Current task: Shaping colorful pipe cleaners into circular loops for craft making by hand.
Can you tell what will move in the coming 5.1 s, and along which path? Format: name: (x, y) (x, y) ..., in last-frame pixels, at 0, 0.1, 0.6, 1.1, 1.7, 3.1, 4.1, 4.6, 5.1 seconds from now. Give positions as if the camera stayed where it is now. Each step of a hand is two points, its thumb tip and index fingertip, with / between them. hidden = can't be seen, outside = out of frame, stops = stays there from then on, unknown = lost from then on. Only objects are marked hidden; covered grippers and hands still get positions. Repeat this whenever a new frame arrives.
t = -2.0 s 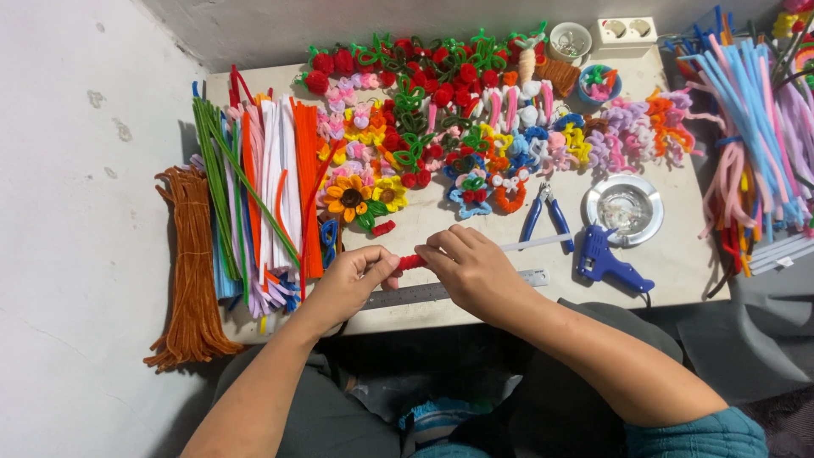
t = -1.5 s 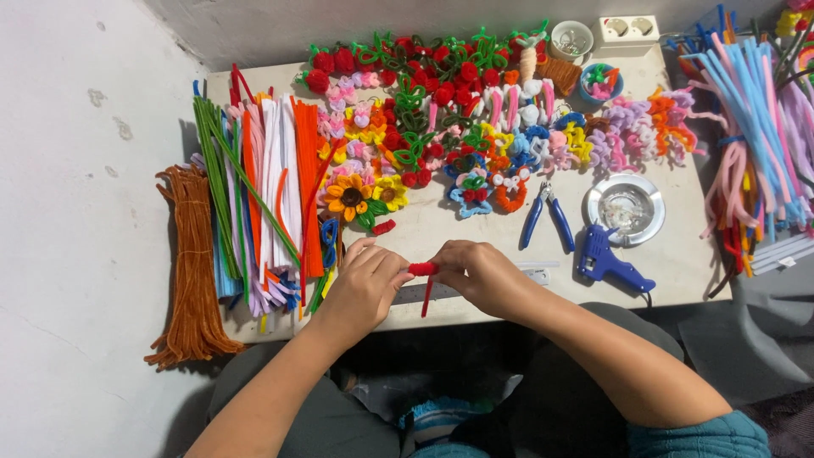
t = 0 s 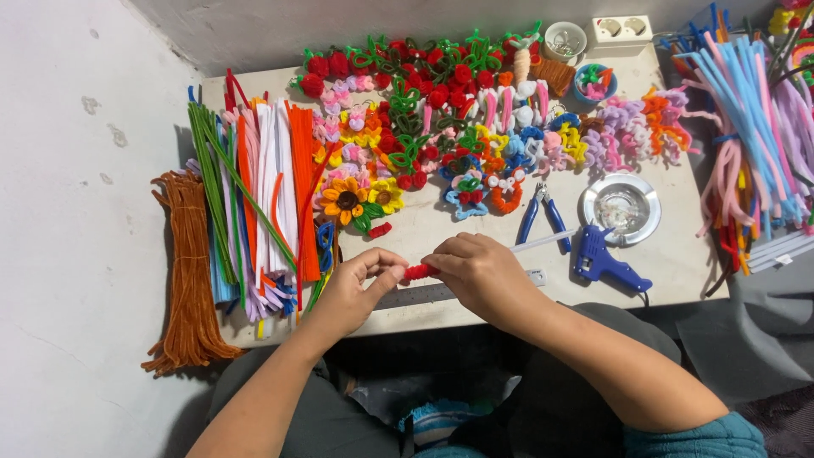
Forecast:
translucent glue stick: (519, 247) (513, 246) (473, 258) (472, 258) (512, 255) (432, 277) (522, 251) (474, 260) (510, 242)
left hand: (402, 271)/(409, 264) (404, 274)/(413, 282) (404, 283)/(404, 273) (405, 283)/(405, 273) (405, 279)/(408, 271) (389, 266)/(399, 284) (405, 284)/(411, 279) (409, 284)/(408, 287) (403, 279)/(410, 297)
right hand: (437, 270)/(426, 262) (433, 272)/(421, 264) (428, 279)/(416, 261) (436, 262)/(426, 257) (424, 277)/(422, 268) (418, 289)/(415, 271) (432, 267)/(434, 270) stops

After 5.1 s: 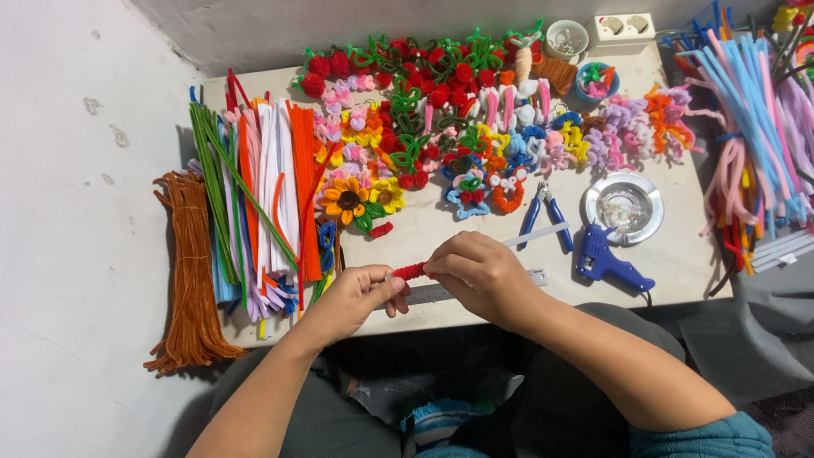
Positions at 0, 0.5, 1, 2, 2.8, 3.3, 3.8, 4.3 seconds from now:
coiled red pipe cleaner: (408, 271) (409, 265) (424, 275) (428, 277) (418, 271) (418, 263) (411, 252) (416, 263)
translucent glue stick: (511, 242) (518, 248) (472, 265) (478, 271) (464, 265) (463, 256) (467, 244) (477, 258)
left hand: (404, 279)/(411, 297) (392, 266)/(410, 286) (408, 282)/(412, 271) (413, 283)/(415, 281) (405, 278)/(411, 286) (403, 269)/(409, 276) (394, 256)/(405, 266) (399, 268)/(408, 276)
right hand: (432, 267)/(430, 272) (433, 267)/(431, 272) (442, 272)/(441, 269) (448, 275)/(446, 277) (437, 271)/(429, 253) (485, 232)/(478, 230) (549, 190)/(542, 184) (436, 261)/(431, 257)

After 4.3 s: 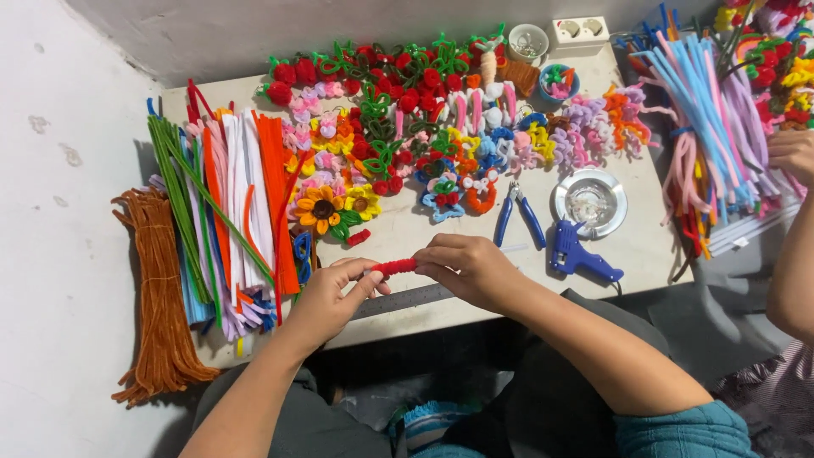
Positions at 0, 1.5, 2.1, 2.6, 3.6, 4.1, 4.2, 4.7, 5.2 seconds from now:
coiled red pipe cleaner: (396, 267) (392, 286) (407, 244) (417, 237) hidden hidden (384, 232) stops
translucent glue stick: (455, 258) (483, 259) (500, 239) (504, 234) (434, 245) (461, 226) (468, 221) (475, 217) (450, 219)
left hand: (379, 274)/(389, 281) (385, 295)/(393, 308) (416, 250)/(415, 241) (425, 238)/(424, 233) (425, 248)/(422, 258) (398, 239)/(396, 239) (395, 233)/(392, 229) (384, 222)/(383, 205) (357, 246)/(358, 235)
right hand: (416, 264)/(411, 261) (418, 280)/(413, 277) (427, 245)/(427, 242) (434, 238)/(433, 237) (437, 246)/(438, 245) (476, 230)/(473, 230) (481, 228)/(479, 225) (485, 226)/(483, 225) (458, 235)/(456, 230)

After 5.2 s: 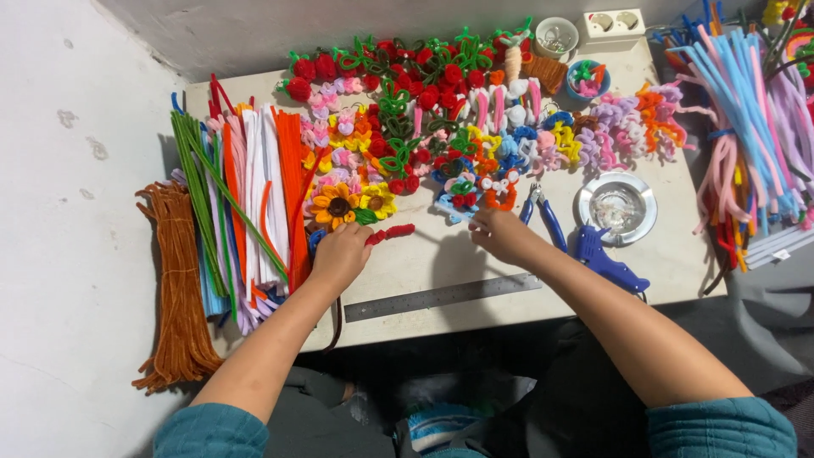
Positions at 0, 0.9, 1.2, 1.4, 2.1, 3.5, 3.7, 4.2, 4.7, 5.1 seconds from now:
translucent glue stick: (466, 221) (448, 241) (450, 259) (465, 255) (466, 249) (483, 206) (487, 191) (487, 192) (471, 189) (485, 173)
long red pipe cleaner: (296, 214) (296, 214) (296, 214) (296, 214) (296, 214) (349, 210) (365, 219) (380, 224) (371, 226) (356, 227)
left hand: (371, 246)/(372, 235) (366, 230)/(372, 226) (344, 236)/(348, 229) (256, 239)/(278, 223) (285, 223)/(278, 221) (352, 220)/(348, 205) (366, 228)/(365, 214) (382, 234)/(380, 226) (374, 237)/(372, 230) (357, 236)/(356, 230)
right hand: (474, 238)/(472, 233) (461, 253)/(462, 252) (466, 272)/(466, 270) (482, 273)/(480, 272) (481, 263)/(481, 262) (488, 220)/(490, 219) (477, 197)/(482, 197) (482, 206)/(481, 205) (467, 197)/(470, 195) (475, 181)/(484, 173)

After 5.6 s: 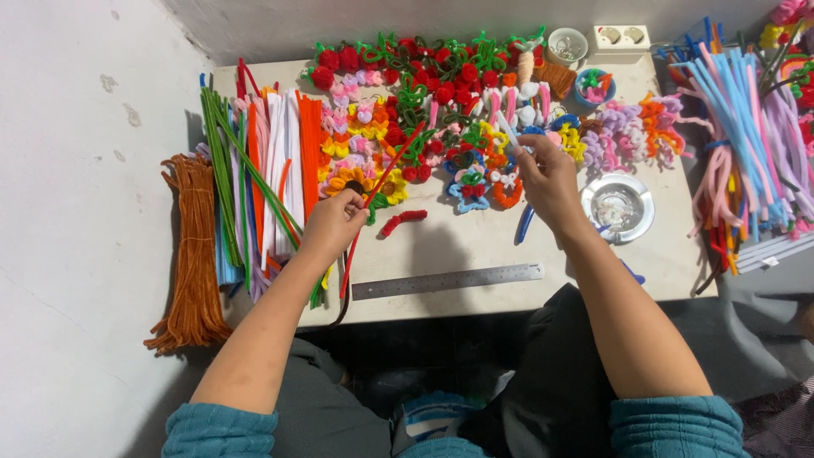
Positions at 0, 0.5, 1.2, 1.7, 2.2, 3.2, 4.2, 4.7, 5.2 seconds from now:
translucent glue stick: (516, 145) (522, 149) (530, 152) (490, 159) (475, 175) (521, 212) (447, 203) (481, 197) (524, 182)
long red pipe cleaner: (365, 206) (364, 205) (368, 197) (401, 203) (407, 206) (390, 233) (342, 280) (365, 271) (421, 278)
left hand: (366, 214)/(364, 211) (365, 212)/(364, 209) (371, 205)/(370, 202) (399, 214)/(398, 209) (409, 213)/(405, 187) (431, 182)/(433, 178) (412, 198)/(420, 188) (432, 192)/(441, 175) (422, 195)/(430, 174)
right hand: (518, 148)/(515, 140) (522, 151)/(520, 143) (529, 143)/(524, 145) (493, 163)/(481, 137) (478, 172)/(462, 150) (446, 191)/(429, 184) (429, 204)/(425, 188) (433, 187)/(429, 177) (437, 187)/(432, 182)

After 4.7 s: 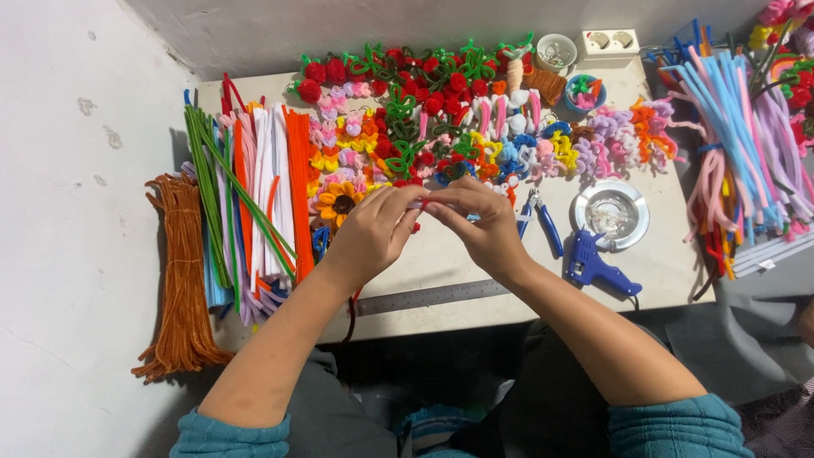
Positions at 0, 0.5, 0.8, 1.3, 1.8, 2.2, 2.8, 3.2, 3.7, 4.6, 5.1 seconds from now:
translucent glue stick: (473, 215) (516, 199) (515, 203) (493, 231) (490, 256) (440, 254) (496, 250) (496, 257) (499, 239) (451, 243) (496, 245)
long red pipe cleaner: (356, 294) (414, 299) (392, 334) (397, 339) (412, 350) (410, 348) (390, 345) (419, 349) (421, 339) (411, 298) (419, 288)
left hand: (423, 211)/(432, 193) (413, 214)/(421, 192) (414, 214)/(420, 206) (404, 236)/(406, 232) (408, 250)/(409, 246) (412, 254)/(412, 241) (414, 249)/(415, 240) (414, 250)/(413, 238) (422, 238)/(421, 235) (414, 235)/(414, 223) (420, 237)/(418, 221)
right hand: (424, 206)/(420, 195) (428, 206)/(423, 202) (427, 212)/(428, 222) (422, 234)/(415, 238) (419, 252)/(412, 254) (420, 255)/(415, 254) (423, 247)/(419, 246) (422, 251)/(419, 244) (428, 241)/(424, 235) (425, 237)/(420, 232) (428, 240)/(417, 220)

